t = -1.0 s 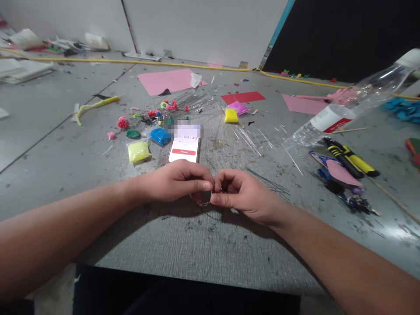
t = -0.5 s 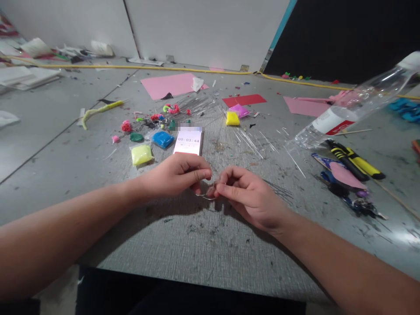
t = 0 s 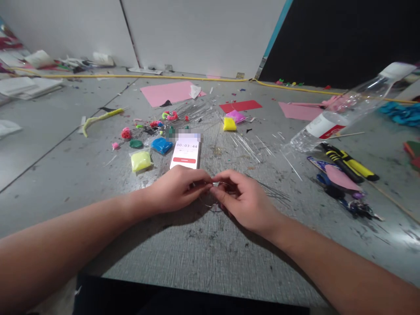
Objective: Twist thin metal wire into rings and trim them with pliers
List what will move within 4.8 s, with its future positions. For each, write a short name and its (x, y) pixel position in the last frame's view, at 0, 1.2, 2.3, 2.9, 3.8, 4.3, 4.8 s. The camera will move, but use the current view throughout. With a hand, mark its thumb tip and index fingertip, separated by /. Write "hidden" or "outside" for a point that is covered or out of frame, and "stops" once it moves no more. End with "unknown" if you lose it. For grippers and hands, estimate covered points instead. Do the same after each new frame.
thin silver wire ring: (213, 186) (206, 203) (207, 201) (210, 195) (208, 201) (211, 206) (202, 212)
left hand: (209, 186)/(210, 190) (204, 190)/(204, 201) (210, 188)/(208, 192) (212, 183)/(205, 187) (204, 193)/(201, 199) (206, 197)/(201, 202) (202, 196)/(202, 206)
right hand: (210, 191)/(211, 185) (209, 196)/(215, 202) (212, 194)/(208, 194) (214, 186)/(212, 188) (207, 187)/(203, 200) (211, 198)/(207, 205) (205, 203)/(206, 201)

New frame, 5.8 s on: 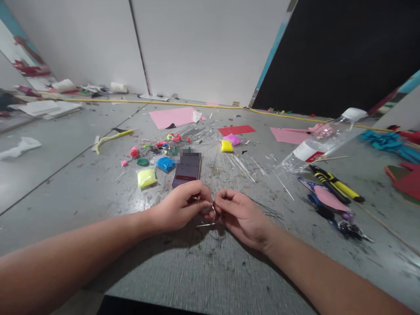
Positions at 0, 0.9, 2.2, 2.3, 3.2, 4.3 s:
thin silver wire ring: (207, 215) (210, 210) (210, 209) (210, 210) (212, 209) (214, 209)
right hand: (214, 198)/(219, 203) (211, 207)/(214, 212) (217, 205)/(215, 204) (217, 205)/(216, 207) (212, 210)/(217, 214) (212, 214)/(220, 223)

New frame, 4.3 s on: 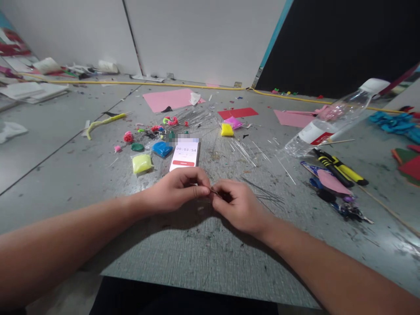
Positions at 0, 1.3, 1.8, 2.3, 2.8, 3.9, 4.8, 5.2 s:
left hand: (210, 191)/(206, 194) (214, 192)/(210, 196) (211, 189)/(210, 193) (209, 187)/(208, 191) (210, 186)/(204, 185) (215, 188)/(203, 187) (214, 184)/(203, 186) (211, 181)/(206, 182)
right hand: (209, 198)/(218, 207) (209, 191)/(219, 195) (213, 186)/(215, 195) (205, 192)/(207, 201) (205, 193)/(210, 194) (209, 188)/(211, 197) (220, 180)/(226, 192) (209, 188)/(218, 189)

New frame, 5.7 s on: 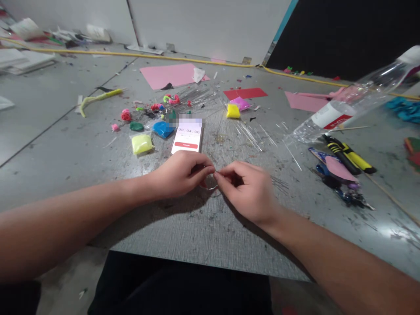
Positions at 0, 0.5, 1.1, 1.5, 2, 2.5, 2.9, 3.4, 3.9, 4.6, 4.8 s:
thin silver wire ring: (210, 180) (211, 170) (213, 175) (217, 182) (213, 179) (211, 176) (213, 176) (210, 177) (207, 180) (209, 178) (211, 176)
left hand: (214, 171)/(210, 180) (211, 161)/(211, 169) (216, 169)/(209, 177) (218, 175)/(214, 181) (223, 171)/(211, 174) (218, 172)/(212, 174) (214, 170)/(215, 173) (210, 165)/(214, 170) (211, 168)/(215, 173) stops
right hand: (217, 175)/(220, 182) (212, 172)/(215, 171) (212, 176)/(214, 171) (220, 177)/(216, 171) (222, 174)/(218, 180) (213, 174)/(218, 175) (221, 173)/(219, 179) (217, 167)/(220, 176) (213, 178)/(212, 181) (210, 174)/(215, 181) (210, 178)/(216, 179)

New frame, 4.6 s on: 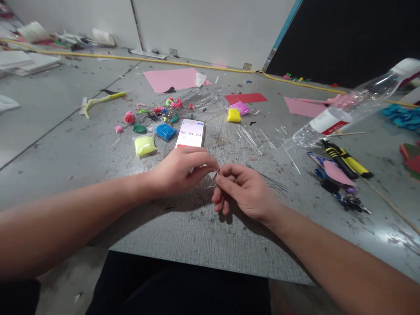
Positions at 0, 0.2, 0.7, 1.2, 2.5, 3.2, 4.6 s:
left hand: (212, 168)/(214, 172) (212, 171)/(215, 173) (221, 176)/(215, 181) (218, 177)/(215, 177) (216, 167)/(218, 171) (219, 170)/(219, 171) (214, 177)/(212, 179)
right hand: (212, 176)/(217, 183) (211, 180)/(217, 181) (218, 185)/(225, 189) (211, 183)/(216, 184) (221, 172)/(217, 184) (224, 175)/(218, 178) (216, 184)/(215, 183)

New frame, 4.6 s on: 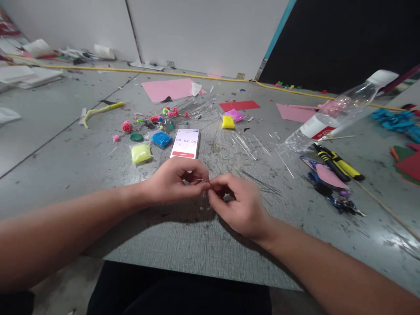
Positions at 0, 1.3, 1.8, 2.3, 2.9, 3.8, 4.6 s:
left hand: (207, 184)/(205, 186) (203, 190)/(194, 184) (202, 186)/(192, 181) (207, 178)/(197, 176) (208, 177)/(207, 178) (205, 182)/(206, 182) (211, 182)/(208, 182)

